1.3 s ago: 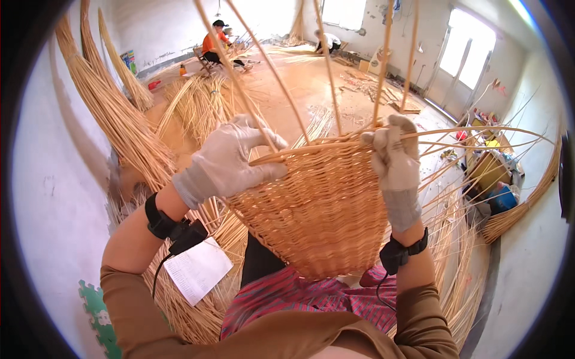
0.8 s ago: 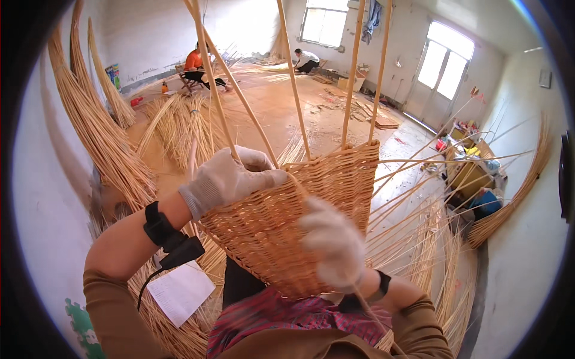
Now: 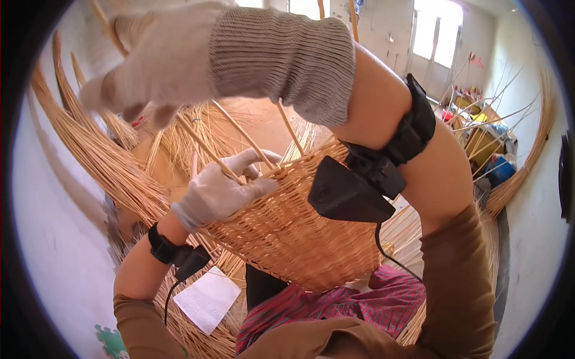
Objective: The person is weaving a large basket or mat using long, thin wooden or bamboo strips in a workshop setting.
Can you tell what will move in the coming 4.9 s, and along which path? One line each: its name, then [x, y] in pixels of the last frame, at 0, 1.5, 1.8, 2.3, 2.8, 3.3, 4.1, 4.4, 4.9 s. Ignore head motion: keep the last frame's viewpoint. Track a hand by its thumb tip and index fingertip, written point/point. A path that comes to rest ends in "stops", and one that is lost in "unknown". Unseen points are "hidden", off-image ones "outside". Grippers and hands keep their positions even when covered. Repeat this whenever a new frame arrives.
woven wicker panel with long spokes: [292, 224] [305, 223] [308, 224] [323, 213] [338, 215] [328, 214] [330, 215] [327, 209] [342, 212]
left hand: [271, 187]/[272, 158] [297, 159]/[290, 128] [292, 160]/[292, 146] [293, 174]/[297, 143] [335, 143]/[320, 150] [327, 147]/[313, 130] [324, 155]/[323, 129] [319, 169]/[319, 134] [362, 132]/[343, 136]
right hand: [199, 63]/[199, 56] [282, 106]/[284, 101] [166, 31]/[180, 15] [394, 115]/[389, 106] [406, 122]/[403, 108] [316, 63]/[320, 61] outside [407, 95]/[397, 96] [417, 116]/[409, 113]

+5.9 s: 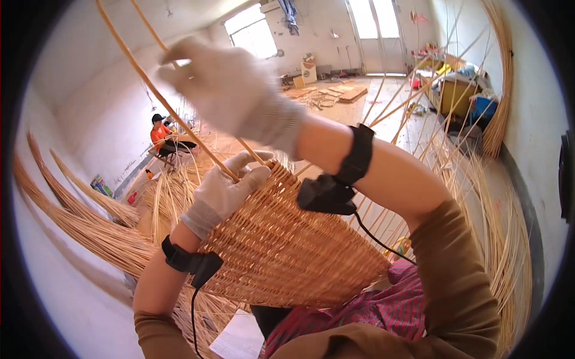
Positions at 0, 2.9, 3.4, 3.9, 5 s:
woven wicker panel with long spokes: [283, 244] [308, 256] [302, 243] [292, 239] [279, 244]
short thick wooden stick: hidden [471, 233] [270, 103] [250, 135] [241, 143]
left hand: [267, 173]/[266, 164] [233, 155]/[234, 158] [273, 193]/[264, 170] [277, 182]/[271, 152] [256, 178]/[251, 156]
right hand: [174, 84]/[187, 79] [463, 238]/[460, 236] [262, 93]/[260, 106] [242, 127]/[245, 143] [309, 95]/[293, 102]

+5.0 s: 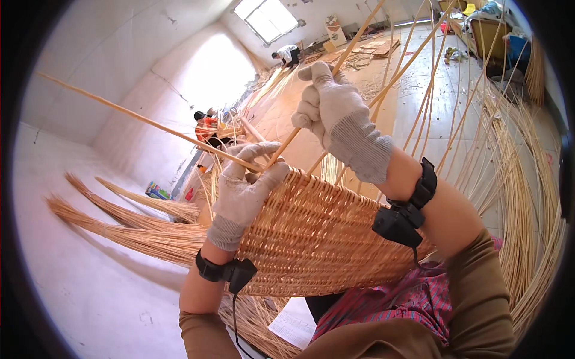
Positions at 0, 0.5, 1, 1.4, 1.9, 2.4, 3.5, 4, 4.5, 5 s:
woven wicker panel with long spokes: [314, 238] [315, 237] [312, 235] [318, 241] [323, 242] [323, 240] [326, 247] [341, 255] [334, 254] [329, 243]
left hand: [281, 170]/[272, 147] [282, 168]/[280, 162] [269, 150]/[279, 159] [266, 141]/[277, 160] [265, 139]/[276, 157] [268, 138]/[277, 156] [293, 166]/[294, 161] [293, 163]/[292, 160] [295, 164]/[292, 160] [300, 163]/[296, 160]
right hand: [316, 66]/[301, 77] [305, 59]/[292, 73] [308, 62]/[292, 77] [306, 63]/[292, 78] [309, 67]/[291, 80] [381, 41]/[362, 30] [378, 188]/[359, 181] [330, 192]/[334, 187] [315, 170]/[324, 169] [319, 228]/[324, 226]

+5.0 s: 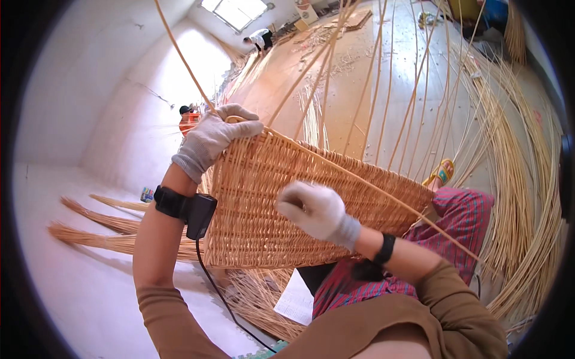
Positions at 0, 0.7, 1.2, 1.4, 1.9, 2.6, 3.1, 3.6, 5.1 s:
woven wicker panel with long spokes: [301, 202] [298, 205] [298, 202] [297, 201] [298, 196] [294, 204] [295, 201] [296, 203] [230, 160]
short thick wooden stick: hidden hidden hidden [225, 105] [218, 88] [215, 88] [217, 98] hidden hidden
left hand: [259, 126]/[257, 125] [265, 130]/[258, 126] [263, 132]/[256, 128] [261, 128]/[254, 130] [260, 126]/[253, 130] [261, 128]/[260, 124] [260, 127]/[259, 119] [265, 138]/[254, 132] [134, 226]/[131, 218]
right hand: [287, 187]/[291, 184] [304, 70]/[301, 69] [269, 122]/[276, 132] [269, 123]/[266, 126] [267, 136]/[261, 141] [162, 59]/[170, 46] [346, 113]/[370, 119] [322, 173]/[329, 177] [295, 66]/[294, 37]

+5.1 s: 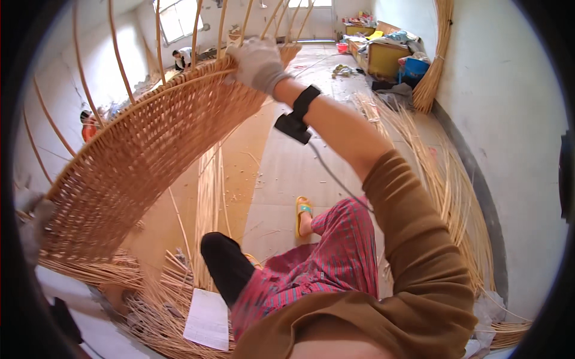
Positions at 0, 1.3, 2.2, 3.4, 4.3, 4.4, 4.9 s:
woven wicker panel with long spokes: [153, 148] [262, 204] [271, 194] [262, 205] [260, 206] [259, 204] [256, 203]
left hand: [47, 202]/[44, 193] [213, 233]/[209, 232] [211, 234]/[209, 234] [214, 231]/[209, 223] [217, 228]/[211, 233] [215, 228]/[209, 232] [214, 227]/[210, 227]
right hand: [226, 81]/[234, 56] [218, 221]/[224, 221] [207, 192]/[207, 189] [253, 204]/[255, 208] [215, 214]/[213, 210] [214, 194]/[215, 192] [223, 224]/[221, 221]

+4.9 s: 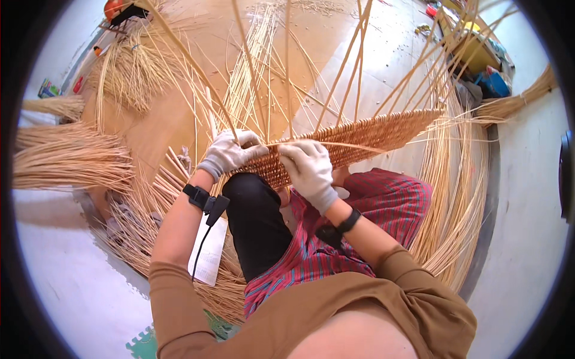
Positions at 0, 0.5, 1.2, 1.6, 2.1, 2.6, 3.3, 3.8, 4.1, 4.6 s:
woven wicker panel with long spokes: [341, 145] [334, 145] [334, 150] [335, 150] [324, 155] [322, 154] [338, 153] stops
left hand: [267, 153]/[256, 149] [264, 151]/[257, 142] [265, 150]/[261, 140] [265, 153]/[263, 141] [265, 152]/[262, 142] [262, 152]/[264, 134] [256, 163]/[256, 140] [282, 150]/[272, 145] [287, 150]/[271, 147] [277, 156]/[279, 127]
right hand: [286, 158]/[286, 152] [273, 152]/[277, 148] [272, 153]/[274, 150] [284, 153]/[276, 146] [301, 118]/[303, 116] [256, 93]/[256, 91] [333, 135]/[337, 143] [326, 142]/[333, 143] [316, 176]/[321, 179] [278, 111]/[273, 100]

